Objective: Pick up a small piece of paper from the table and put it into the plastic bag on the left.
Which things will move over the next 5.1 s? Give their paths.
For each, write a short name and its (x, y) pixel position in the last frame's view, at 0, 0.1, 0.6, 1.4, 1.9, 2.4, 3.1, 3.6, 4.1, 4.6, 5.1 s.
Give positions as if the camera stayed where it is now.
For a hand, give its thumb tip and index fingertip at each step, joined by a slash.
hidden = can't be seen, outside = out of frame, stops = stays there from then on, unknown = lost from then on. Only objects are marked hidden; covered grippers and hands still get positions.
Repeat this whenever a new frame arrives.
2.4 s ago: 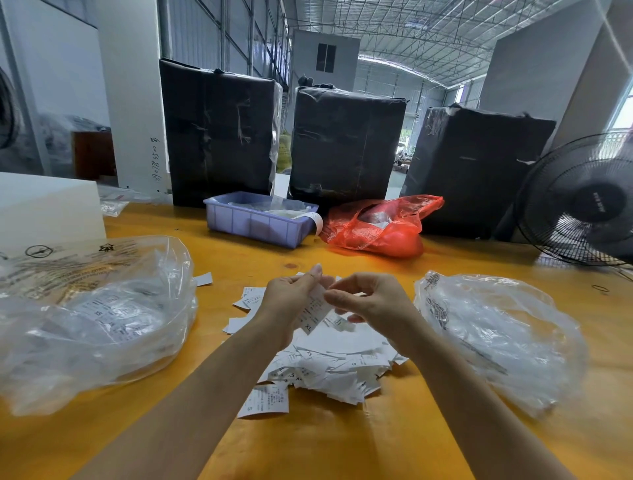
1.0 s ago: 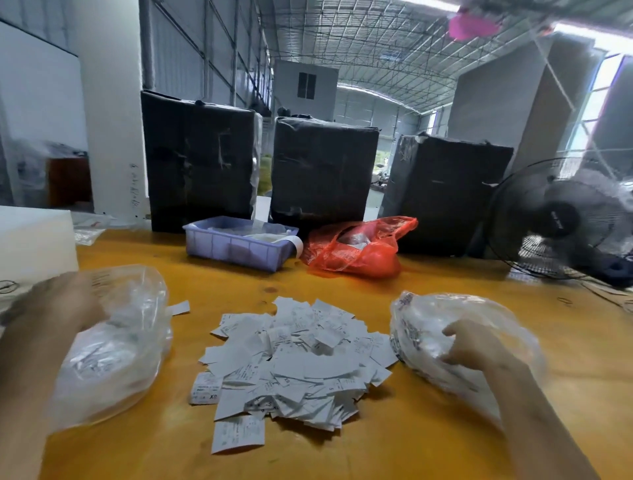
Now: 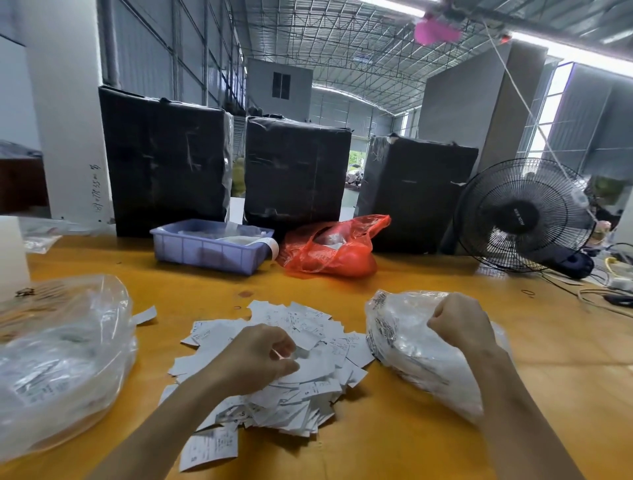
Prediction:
small white paper label: hidden hidden hidden (299, 365) (306, 357) (311, 354) (305, 300) (315, 298) (307, 319) (304, 326) (306, 319)
left hand: (299, 360)/(296, 346) (300, 363)/(296, 350) (317, 353)/(301, 326) (270, 330)/(258, 331) (262, 319)/(257, 326) (269, 326)/(270, 334) (289, 331)/(290, 337) (292, 335)/(292, 338) (291, 343)/(291, 344) (296, 346)/(296, 347) (297, 334)/(299, 342)
right hand: (443, 322)/(441, 331) (436, 314)/(434, 321) (293, 335)/(299, 340) (289, 367)/(295, 357) (303, 339)/(303, 343) (314, 331)/(309, 335) (305, 302)/(298, 305) (309, 305)/(309, 296) (303, 307)/(301, 309) (297, 314)/(296, 312) (304, 308)/(302, 307)

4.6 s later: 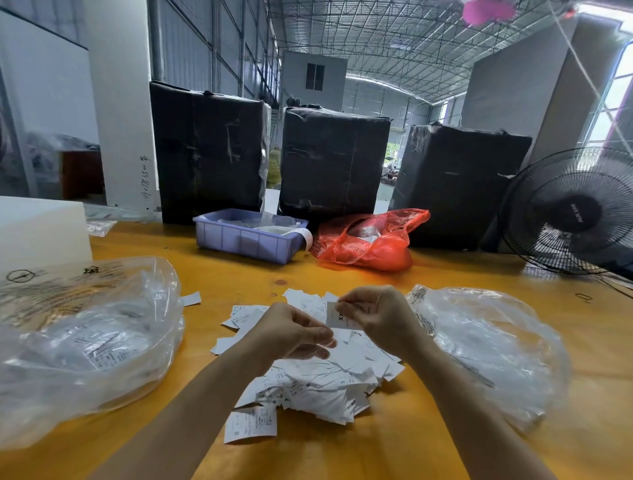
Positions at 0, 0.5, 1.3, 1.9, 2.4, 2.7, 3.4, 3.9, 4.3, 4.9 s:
small white paper label: (342, 316) (345, 309) (345, 311) (345, 314) (339, 329) (354, 305) (351, 312) (345, 325) (347, 338) (332, 317)
left hand: (334, 335)/(333, 336) (335, 323)/(336, 332) (331, 318)/(334, 329) (329, 317)/(333, 330) (331, 315)/(334, 329) (327, 307)/(334, 324) (328, 309)/(335, 323) (332, 311)/(338, 325) (336, 317)/(339, 332) (333, 304)/(340, 330)
right hand: (336, 303)/(334, 302) (342, 298)/(340, 297) (342, 298)/(340, 298) (342, 300)/(340, 297) (330, 316)/(328, 315) (347, 290)/(346, 294) (345, 297)/(344, 300) (334, 308)/(333, 311) (332, 328)/(331, 320) (340, 307)/(336, 300)

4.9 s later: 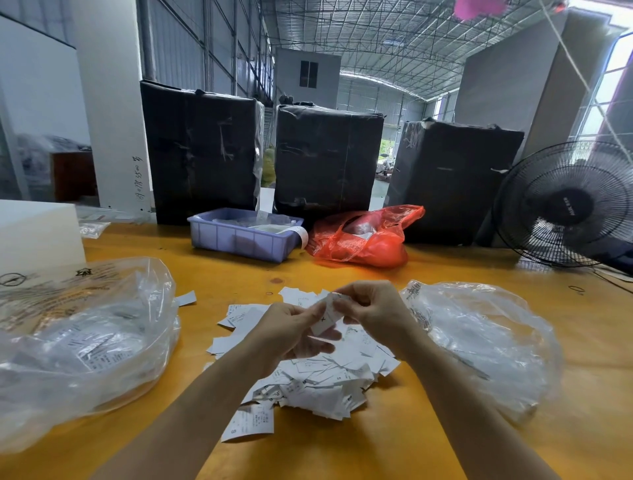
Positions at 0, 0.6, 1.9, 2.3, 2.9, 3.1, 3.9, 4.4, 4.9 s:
small white paper label: (327, 314) (331, 322) (271, 285) hidden hidden hidden hidden hidden hidden
small clear plastic sleeve: hidden hidden hidden hidden hidden (419, 273) (302, 300) (313, 300) (320, 311)
left hand: (328, 301)/(336, 327) (331, 318)/(334, 326) (273, 276)/(268, 282) unknown
right hand: (335, 304)/(331, 297) (331, 309)/(338, 297) (384, 279)/(382, 278) unknown

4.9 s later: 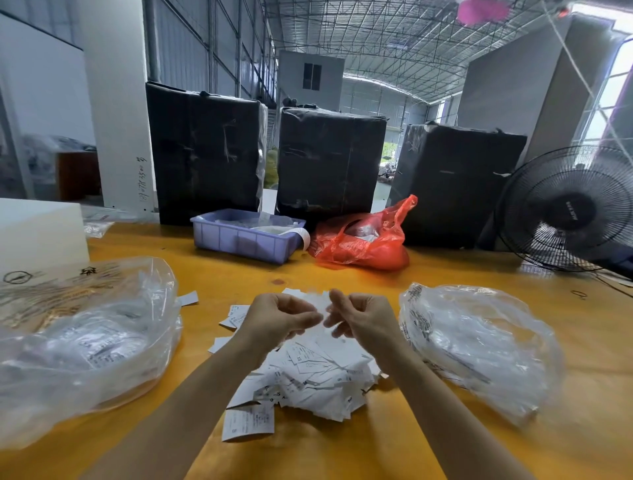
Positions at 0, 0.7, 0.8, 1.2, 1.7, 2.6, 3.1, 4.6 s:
small white paper label: hidden (347, 322) (347, 310) (344, 296) (351, 286) (348, 299) (351, 294) (336, 336)
small clear plastic sleeve: (321, 313) (313, 317) (316, 318) (331, 319) (332, 317) (333, 320) stops
left hand: (324, 320)/(316, 315) (308, 305)/(302, 306) (310, 304)/(305, 303) (322, 313)/(314, 303) (327, 311)/(320, 303) (325, 310)/(318, 302) (323, 304)/(317, 301) (334, 305)/(331, 313)
right hand: (325, 292)/(327, 316) (355, 318)/(357, 333) (347, 309)/(349, 313) (348, 290)/(348, 287) (345, 294)/(347, 276) (342, 306)/(340, 290) (344, 294)/(346, 271) (329, 356)/(323, 288)

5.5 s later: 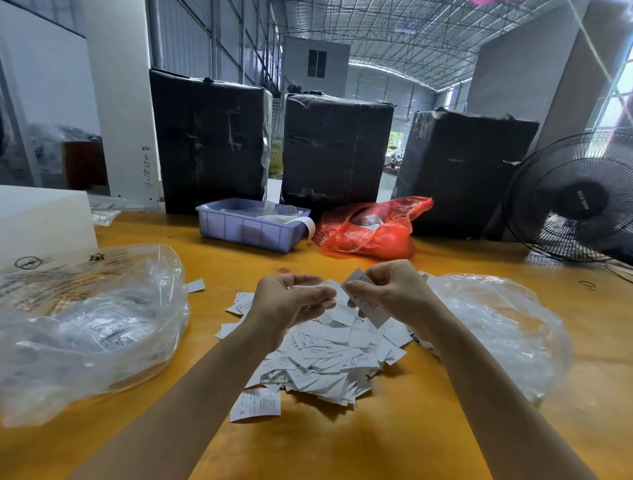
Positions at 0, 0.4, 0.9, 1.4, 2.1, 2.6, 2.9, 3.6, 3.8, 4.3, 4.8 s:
small white paper label: (366, 298) (363, 302) (363, 303) (356, 321) (332, 289) (327, 298) (335, 299) (340, 310) (324, 301) (210, 275) hidden
small clear plastic sleeve: (339, 308) (340, 309) (340, 310) (340, 311) (328, 291) (325, 300) (333, 307) (340, 310) (324, 301) (210, 275) hidden
left hand: (335, 294)/(323, 282) (339, 295)/(327, 284) (337, 294)/(329, 284) (343, 297)/(335, 286) (328, 276)/(321, 272) (335, 276)/(330, 274) (331, 282)/(329, 291) (340, 284)/(335, 298) (325, 290)/(319, 292) (213, 263)/(207, 262) (111, 290)/(85, 284)
right hand: (344, 285)/(349, 294) (339, 290)/(346, 299) (338, 293)/(349, 303) (330, 318)/(338, 313) (339, 289)/(345, 281) (331, 288)/(333, 266) (337, 285)/(342, 268) (342, 283)/(341, 279) (356, 275)/(356, 275) (474, 348)/(467, 340) (457, 343)/(462, 344)

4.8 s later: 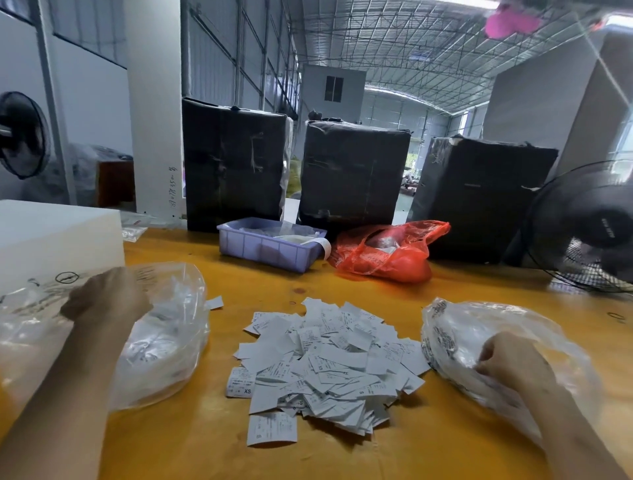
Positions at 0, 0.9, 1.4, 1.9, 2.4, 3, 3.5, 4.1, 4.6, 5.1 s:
small white paper label: hidden hidden hidden hidden (354, 333) (345, 327) (354, 320) (380, 298) stops
small clear plastic sleeve: hidden hidden (377, 328) hidden hidden (332, 304) (352, 333) (358, 337) (343, 349) (342, 343)
left hand: (138, 306)/(115, 299) (370, 345)/(365, 335) (387, 318)/(369, 305) (332, 322)/(322, 324) (329, 323)/(315, 314) (342, 306)/(323, 293) (361, 336)/(351, 324) (359, 324)/(350, 325) (362, 331)/(356, 332) (358, 324)/(356, 325)
right hand: (478, 374)/(483, 375) (483, 342)/(487, 350) (378, 333)/(380, 335) (352, 348)/(357, 339) (363, 334)/(368, 349) (335, 313)/(330, 328) (353, 326)/(351, 330) (377, 302)/(375, 301) (368, 301)/(371, 299) (363, 301)/(369, 300)

